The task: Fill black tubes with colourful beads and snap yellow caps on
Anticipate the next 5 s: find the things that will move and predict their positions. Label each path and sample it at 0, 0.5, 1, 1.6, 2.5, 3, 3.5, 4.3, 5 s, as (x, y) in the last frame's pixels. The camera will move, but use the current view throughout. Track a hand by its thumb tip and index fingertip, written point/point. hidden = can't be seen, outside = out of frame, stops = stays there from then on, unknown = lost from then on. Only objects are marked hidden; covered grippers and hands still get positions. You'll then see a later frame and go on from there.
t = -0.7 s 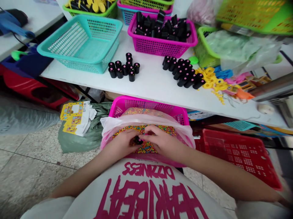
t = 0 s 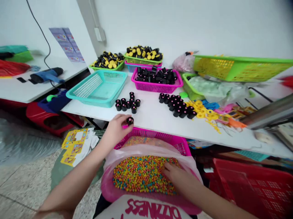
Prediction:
black tube with pink centre: (130, 122) (132, 107) (134, 109) stops
black tube with pink centre: (161, 96) (161, 96) (162, 97) (143, 172) (142, 171) (140, 163) (128, 110) stops
black tube with pink centre: (162, 100) (162, 100) (162, 100) (162, 100) (162, 100) (162, 100) (162, 100) (162, 94) (141, 175)
left hand: (132, 127)/(133, 119) (137, 110)/(134, 99) (165, 103)/(165, 99) (145, 178)/(149, 169) (143, 179)/(149, 173) (143, 167)/(146, 155) (130, 114)/(129, 106) (163, 97)/(164, 94) (144, 180)/(147, 172)
right hand: (174, 177)/(163, 176) (158, 177)/(154, 176) (150, 185)/(146, 178) (156, 172)/(149, 167) (147, 184)/(141, 176) (169, 174)/(162, 171) (161, 174)/(153, 173) (158, 175)/(152, 175) (155, 173)/(146, 169)

